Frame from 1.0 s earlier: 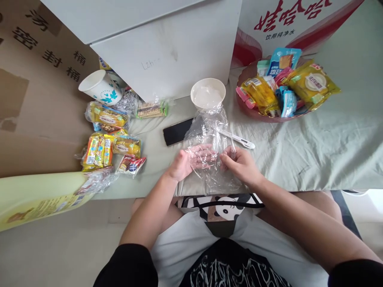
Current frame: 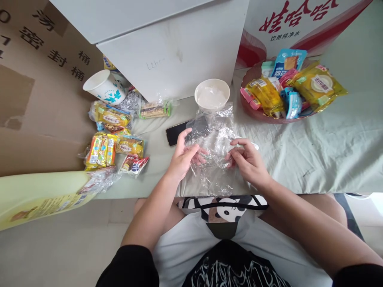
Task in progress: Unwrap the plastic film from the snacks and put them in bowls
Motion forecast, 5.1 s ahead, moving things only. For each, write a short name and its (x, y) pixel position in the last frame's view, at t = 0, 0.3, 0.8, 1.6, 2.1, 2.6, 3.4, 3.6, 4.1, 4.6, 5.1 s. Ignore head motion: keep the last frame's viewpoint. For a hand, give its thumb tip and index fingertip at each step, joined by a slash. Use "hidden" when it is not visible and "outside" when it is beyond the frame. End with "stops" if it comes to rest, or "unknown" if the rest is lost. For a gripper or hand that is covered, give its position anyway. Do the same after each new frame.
clear plastic film sheet: (212, 150) (212, 151) (212, 152) (212, 148) (216, 165) (212, 156) (213, 155) (213, 155) (214, 161) (214, 160) (214, 148)
left hand: (201, 143)/(192, 129) (196, 142)/(192, 133) (195, 143)/(197, 141) (201, 149)/(197, 136) (203, 153)/(199, 156) (197, 143)/(192, 148) (197, 143)/(198, 142) (199, 145)/(204, 144) (209, 154)/(212, 149) (194, 143)/(198, 158) (201, 148)/(193, 140)
right hand: (230, 150)/(229, 147) (227, 152)/(224, 152) (226, 154)/(223, 148) (231, 151)/(228, 153) (232, 157)/(235, 160) (228, 158)/(226, 160) (224, 152)/(229, 163) (224, 152)/(229, 164) (224, 154)/(225, 155) (236, 150)/(230, 159) (226, 153)/(232, 152)

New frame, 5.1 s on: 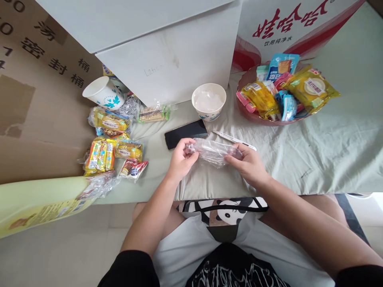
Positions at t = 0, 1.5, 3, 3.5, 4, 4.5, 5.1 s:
clear plastic film sheet: (212, 151) (211, 124) hidden hidden hidden hidden hidden
red and white snack packet: (132, 170) (132, 170) (135, 168) (199, 146) (191, 146) (197, 161) (203, 169)
clear plastic film wrap: hidden hidden (135, 169) (199, 147) (190, 146) (196, 161) (203, 169)
white utility knife: (236, 140) (236, 140) (232, 145) (238, 144) (244, 142) (258, 142) (268, 138)
left hand: (199, 152)/(192, 144) (204, 132)/(199, 134) (144, 171)/(128, 159) (192, 150)/(194, 140) (190, 153)/(181, 138) (190, 158)/(197, 145) (195, 164)/(205, 151)
right hand: (224, 156)/(230, 155) (245, 145)/(242, 138) (240, 153)/(238, 149) (246, 151)/(241, 146) (246, 148)/(247, 143) (258, 135)/(255, 135) (267, 137)/(271, 129)

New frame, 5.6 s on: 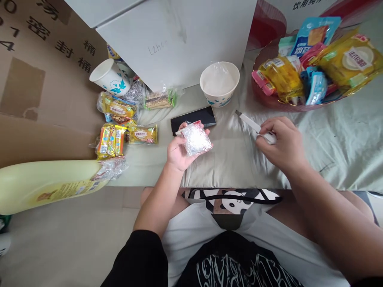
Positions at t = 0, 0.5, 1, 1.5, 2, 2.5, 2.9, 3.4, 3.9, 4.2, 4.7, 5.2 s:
red and white snack packet: (196, 139) (216, 150) (217, 152) (213, 140) (222, 144) (216, 144) (219, 141) (244, 154) (324, 67) (315, 36) stops
clear plastic film wrap: (196, 139) (218, 154) (218, 156) (220, 143) (211, 143) (207, 148) (203, 148) (189, 139) (192, 154) (200, 163) (207, 166) (218, 152)
left hand: (188, 138)/(191, 123) (222, 157)/(219, 137) (220, 161)/(223, 135) (214, 149)/(210, 134) (180, 135)/(172, 131) (206, 143)/(200, 145) (197, 137)/(201, 150) (143, 130)/(145, 131) (150, 121)/(158, 132) (172, 131)/(180, 140) (178, 139)/(180, 150) (207, 142)/(209, 146)
right hand: (261, 138)/(262, 137) (229, 158)/(224, 153) (227, 156)/(221, 156) (242, 153)/(230, 148) (266, 139)/(256, 131) (228, 155)/(222, 144) (227, 152)/(223, 139) (265, 133)/(233, 131) (348, 50)/(367, 23) (253, 154)/(262, 107) (223, 159)/(225, 166) (229, 147)/(230, 159)

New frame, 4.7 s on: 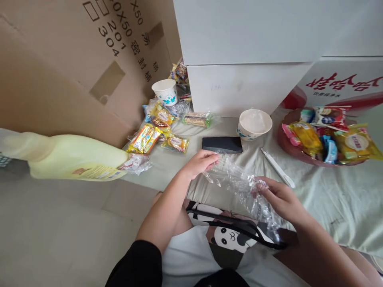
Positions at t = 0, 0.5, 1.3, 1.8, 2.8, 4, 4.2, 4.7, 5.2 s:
clear plastic film wrap: (241, 185) (249, 175) (244, 167) (246, 167) (250, 180) (246, 174) (246, 180) (242, 181) (241, 180)
left hand: (224, 154)/(217, 163) (243, 164)/(241, 168) (212, 145)/(209, 143) (216, 150)/(209, 153) (252, 173)/(256, 171) (245, 170)/(240, 169) (244, 169)/(239, 167) (236, 168)/(232, 171) (233, 167)/(232, 168)
right hand: (256, 182)/(253, 190) (262, 174)/(256, 186) (292, 170)/(289, 172) (287, 167)/(289, 172) (254, 176)/(253, 179) (253, 180)/(254, 182) (260, 176)/(261, 180) (255, 177)/(260, 185) (250, 180)/(250, 173)

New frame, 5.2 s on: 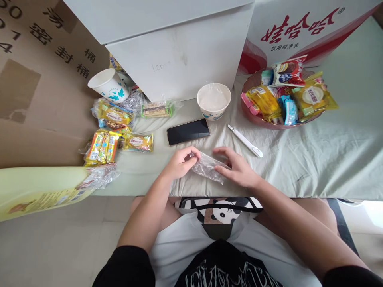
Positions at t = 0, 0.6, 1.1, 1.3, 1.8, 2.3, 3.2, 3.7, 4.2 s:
clear plastic film wrap: (208, 167) (210, 160) (210, 162) (210, 161) (212, 161) (216, 153) (214, 99) stops
yellow snack packet: (138, 143) (138, 143) (138, 143) (138, 143) (138, 143) (138, 143) (138, 143) (188, 140) (214, 153)
blue snack packet: hidden hidden hidden hidden hidden hidden hidden (183, 138) (213, 151)
crinkled clear plastic film: hidden hidden hidden hidden hidden hidden hidden (184, 138) (214, 151)
left hand: (197, 157)/(197, 158) (213, 165)/(215, 156) (213, 165)/(209, 155) (211, 162)/(207, 156) (209, 160)/(209, 156) (192, 156)/(199, 152) (190, 150)/(196, 147) (191, 149)/(197, 153) (206, 160)/(204, 145)
right hand: (214, 167)/(215, 158) (214, 169)/(207, 168) (213, 163)/(216, 161) (214, 161)/(216, 161) (216, 163)/(215, 158) (222, 145)/(230, 146) (136, 155)/(125, 138) (183, 129)/(171, 122) (235, 152)/(231, 143)

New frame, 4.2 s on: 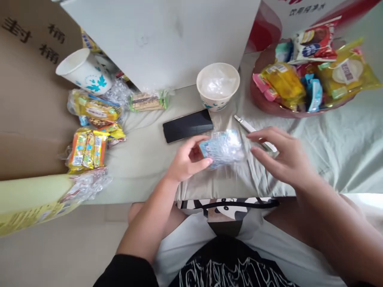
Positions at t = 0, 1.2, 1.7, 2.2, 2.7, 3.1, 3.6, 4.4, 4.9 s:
yellow snack packet: (223, 151) (205, 148) (209, 150) (225, 136) (218, 155) (215, 158) (221, 164) (376, 47) (325, 61)
blue snack packet: (221, 149) (203, 148) (208, 158) (223, 142) (217, 160) (214, 169) (248, 154) hidden outside
crinkled clear plastic film: (224, 149) (204, 148) (197, 154) (214, 142) (220, 169) (210, 179) (192, 165) (202, 168) (197, 170)
left hand: (215, 161)/(210, 142) (207, 153)/(199, 133) (178, 137)/(178, 137) (217, 166)/(213, 151) (206, 188)/(211, 186) (207, 161)/(208, 156) (190, 140)/(191, 156) (178, 140)/(170, 149) (181, 139)/(173, 148)
right hand: (250, 149)/(243, 138) (250, 140)/(243, 132) (242, 155)/(234, 158) (239, 166)/(234, 154) (237, 151)/(234, 155) (224, 162)/(220, 149) (212, 203)/(210, 152) (352, 74)/outside (328, 85)/(344, 61)

